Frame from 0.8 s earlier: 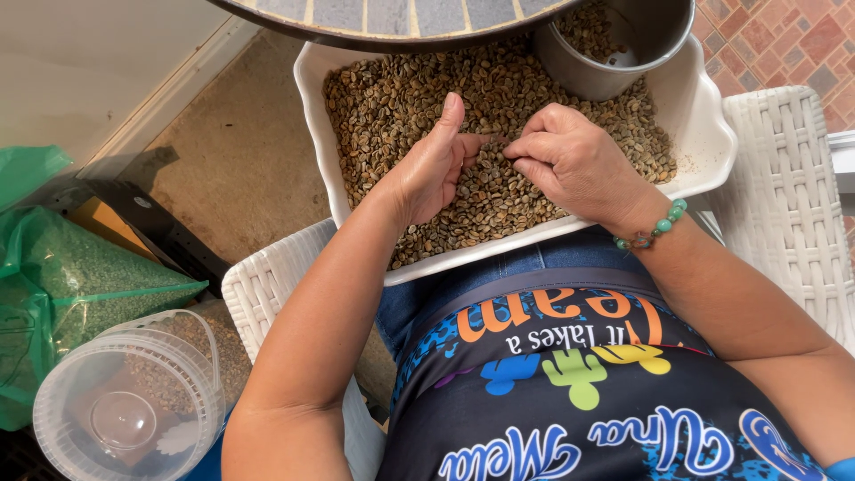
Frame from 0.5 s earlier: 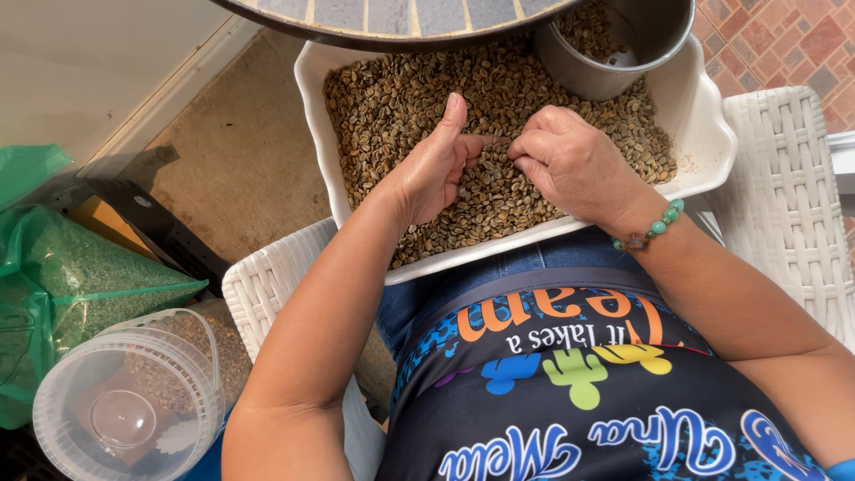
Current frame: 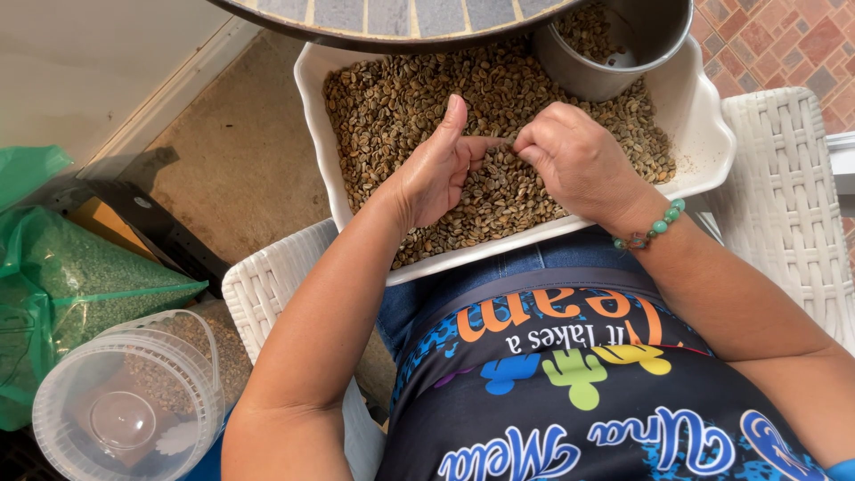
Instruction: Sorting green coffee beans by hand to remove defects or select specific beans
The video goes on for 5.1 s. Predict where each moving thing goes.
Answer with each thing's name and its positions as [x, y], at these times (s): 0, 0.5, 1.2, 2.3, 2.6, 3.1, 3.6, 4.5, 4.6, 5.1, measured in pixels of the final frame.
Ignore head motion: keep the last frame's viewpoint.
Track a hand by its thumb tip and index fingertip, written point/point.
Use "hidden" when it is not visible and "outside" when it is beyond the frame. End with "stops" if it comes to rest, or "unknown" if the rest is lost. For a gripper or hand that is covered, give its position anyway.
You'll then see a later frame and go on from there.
heap of green coffee beans: [494, 174] [494, 174] [494, 174] [494, 174] [494, 174] [473, 161] [478, 166] [489, 157] [487, 156] [497, 154]
left hand: [454, 98]/[509, 139] [448, 96]/[514, 139] [450, 97]/[523, 139] [460, 102]/[499, 120] [452, 99]/[441, 148] [403, 75]/[436, 108] [412, 79]/[423, 104] [403, 68]/[436, 93] [404, 68]/[433, 88] [409, 64]/[483, 103]
right hand: [520, 139]/[520, 151] [548, 139]/[541, 143] [552, 136]/[549, 135] [626, 40]/[619, 63] [607, 46]/[597, 53] [462, 92]/[454, 76] [468, 105]/[457, 109] [432, 77]/[431, 56] [433, 73]/[433, 80] [450, 95]/[450, 108]

